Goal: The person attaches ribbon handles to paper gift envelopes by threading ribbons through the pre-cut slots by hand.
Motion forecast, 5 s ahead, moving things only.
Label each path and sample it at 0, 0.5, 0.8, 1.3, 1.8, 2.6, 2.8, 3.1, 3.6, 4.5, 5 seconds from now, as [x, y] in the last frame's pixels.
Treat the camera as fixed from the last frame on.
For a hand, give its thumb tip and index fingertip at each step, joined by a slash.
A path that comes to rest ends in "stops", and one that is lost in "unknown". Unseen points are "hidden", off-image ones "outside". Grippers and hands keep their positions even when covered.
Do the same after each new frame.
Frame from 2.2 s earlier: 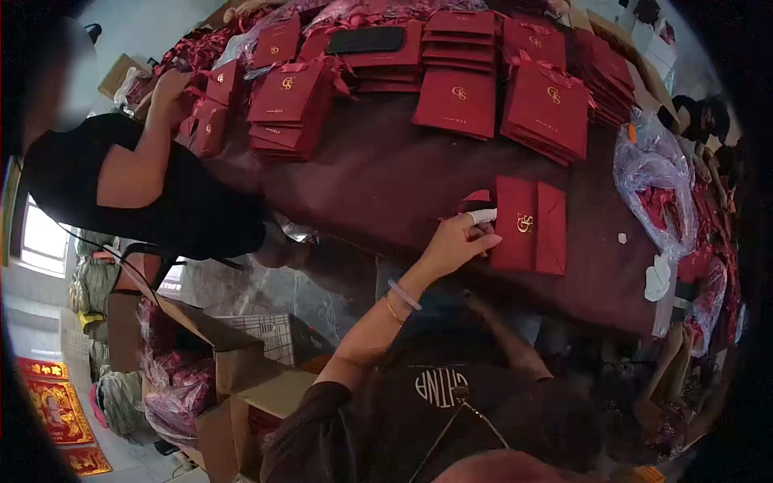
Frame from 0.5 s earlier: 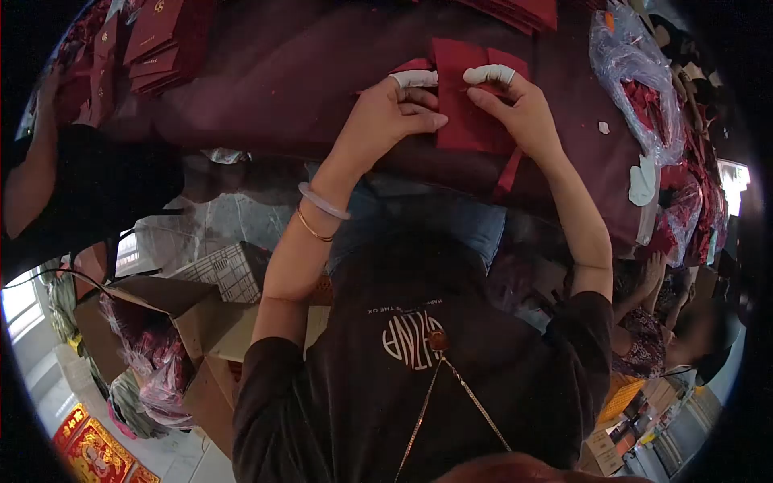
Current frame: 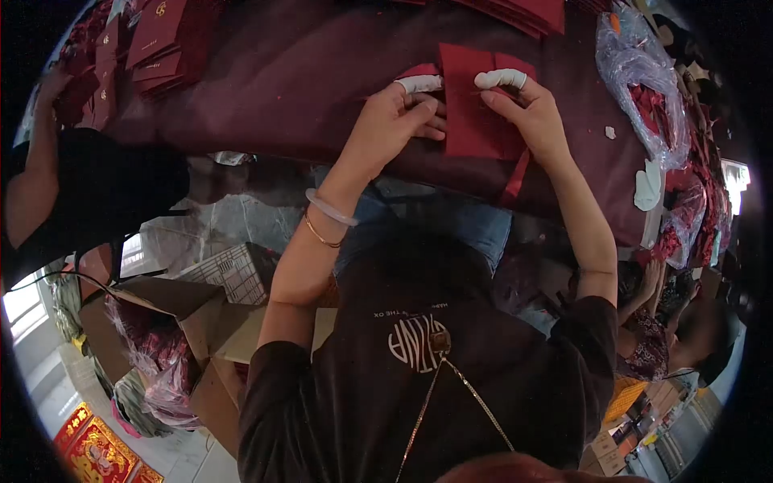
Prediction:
red satin ribbon: [518, 173] [517, 177] [517, 196] [514, 202] [513, 198] [508, 192] [510, 191] [513, 186] [519, 182] [541, 161] [538, 159]
left hand: [437, 102]/[442, 86] [446, 124]/[446, 88] [456, 146]/[450, 90] [452, 143]/[443, 87] [452, 144]/[441, 87] [450, 141]/[445, 89] [450, 138]/[444, 88] [451, 135]/[447, 86] [452, 134]/[446, 88] stops
right hand: [487, 95]/[478, 82] [474, 111]/[468, 98] [477, 125]/[474, 112] [476, 126]/[474, 113] [471, 125]/[468, 114] [471, 121]/[465, 108] [476, 118]/[472, 106] [480, 111]/[476, 99] [491, 107]/[486, 95] [562, 93]/[557, 79] [556, 88]/[551, 79]

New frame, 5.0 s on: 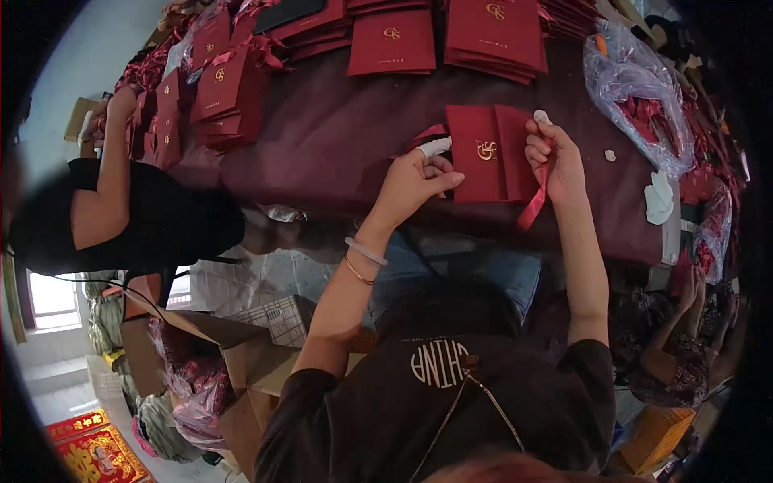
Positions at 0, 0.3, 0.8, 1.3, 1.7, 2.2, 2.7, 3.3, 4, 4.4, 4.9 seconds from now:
left hand: [460, 178]/[450, 145] [460, 179]/[449, 146] [459, 178]/[452, 146] [460, 183]/[451, 148] [459, 182]/[452, 146] [458, 177]/[451, 145] [457, 176]/[454, 142] [457, 182]/[452, 144] [457, 181]/[453, 145] [459, 183]/[452, 144] [400, 201]/[359, 146]

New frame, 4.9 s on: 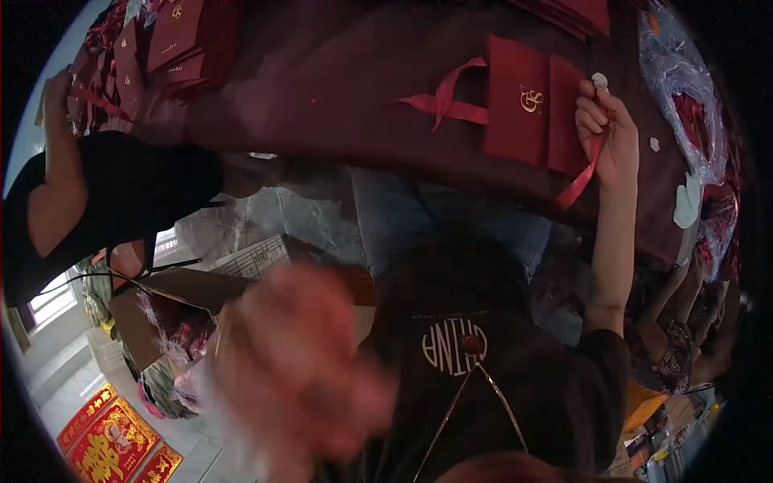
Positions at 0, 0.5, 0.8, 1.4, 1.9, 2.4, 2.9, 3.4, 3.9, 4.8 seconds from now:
red paper gift envelope with gold logo: [535, 105] [535, 105] [535, 105] [535, 105] [535, 105] [552, 108] [550, 111] [547, 112] [545, 105] [543, 105]
red satin ribbon: [588, 171] [586, 173] [587, 172] [586, 175] [586, 173] [580, 172] [565, 199] [564, 201] [561, 207] hidden
left hand: [447, 193]/[394, 108] [414, 294]/[393, 205] [419, 362]/[449, 314] [379, 443]/[436, 446] [489, 202]/[494, 163] [513, 136]/[493, 96] [511, 151]/[497, 104] [509, 155]/[496, 105] [512, 155]/[495, 102] [507, 150]/[489, 101]
right hand: [604, 94]/[595, 83] [602, 94]/[594, 83] [603, 94]/[593, 83] [604, 97]/[595, 86] [600, 94]/[592, 83] [589, 99]/[586, 81] [533, 129]/[536, 98] [528, 125]/[528, 107] [527, 128]/[527, 116] [527, 139]/[519, 118]

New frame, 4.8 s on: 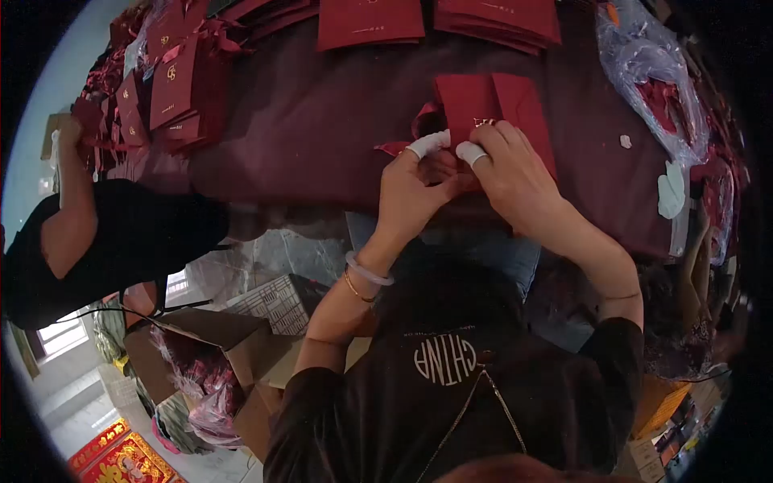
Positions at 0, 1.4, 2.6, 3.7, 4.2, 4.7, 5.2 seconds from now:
red satin ribbon: hidden [525, 222] [519, 202] [527, 195] [525, 195] [535, 172] [544, 168]
left hand: [467, 180]/[447, 137] [463, 183]/[441, 140] [455, 169]/[440, 135] stops
right hand: [483, 167]/[472, 149] [478, 165]/[467, 150] [477, 136]/[470, 124] [498, 116]/[488, 108] [493, 118]/[483, 108] [543, 82]/[536, 75] [566, 74]/[560, 70]

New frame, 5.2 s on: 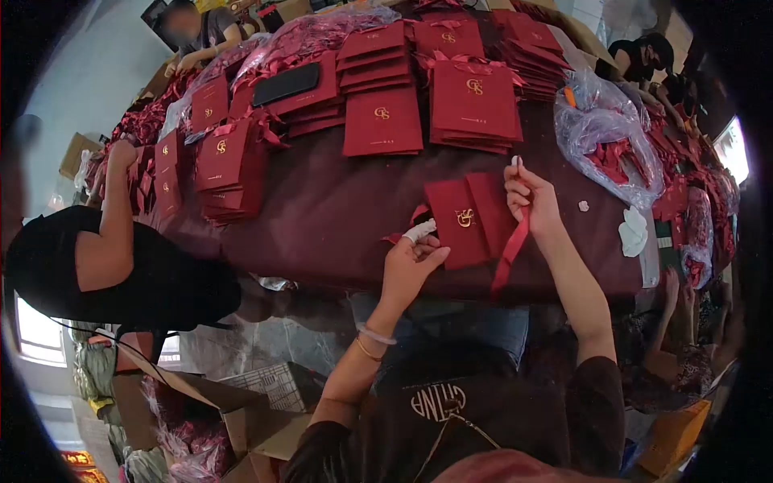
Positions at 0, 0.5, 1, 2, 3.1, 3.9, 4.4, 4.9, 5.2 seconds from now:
red paper gift envelope with gold logo: [471, 220] [473, 221] [476, 220] [475, 220] [475, 219] [472, 218] [456, 214] stops
red satin ribbon: [515, 242] [512, 246] [515, 240] [517, 237] [515, 243] [515, 241] [490, 272] stops
left hand: [446, 250]/[436, 225] [446, 251]/[431, 224] [445, 250]/[430, 237] [447, 252]/[434, 252] [447, 251]/[437, 238] [445, 245]/[434, 224] [433, 241]/[424, 225] [440, 252]/[429, 225] [437, 250]/[426, 224]
right hand: [524, 164]/[520, 162] [521, 166]/[517, 164] [521, 168]/[516, 164] [536, 164]/[530, 155] [523, 173]/[519, 165] [523, 170]/[517, 161] [457, 225]/[451, 216] [453, 229]/[448, 220] [450, 234]/[447, 227]

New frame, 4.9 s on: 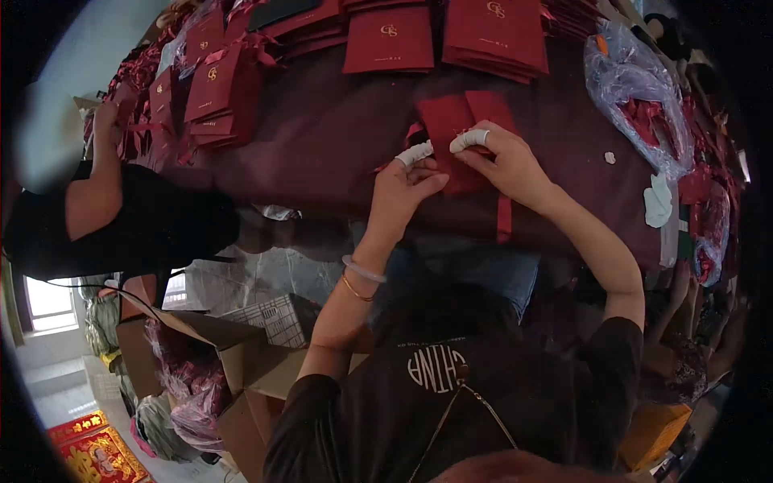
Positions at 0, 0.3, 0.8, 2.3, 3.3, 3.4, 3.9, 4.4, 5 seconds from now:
red satin ribbon: [504, 211] [503, 212] [503, 217] [495, 204] [503, 180] [505, 175] [503, 176] [492, 155] [486, 137]
left hand: [447, 179]/[436, 148] [443, 177]/[433, 148] [446, 177]/[431, 148] [443, 175]/[438, 138] [367, 199]/[354, 161] [370, 203]/[354, 159] [408, 186]/[389, 143] [384, 184]/[374, 155] [381, 183]/[385, 167]
right hand: [463, 155]/[458, 144] [460, 161]/[457, 152] [460, 163]/[457, 154] [462, 163]/[459, 147] [474, 161]/[456, 135] [472, 152]/[456, 130] [487, 153]/[466, 134] [484, 153]/[461, 132] [507, 118]/[491, 91]

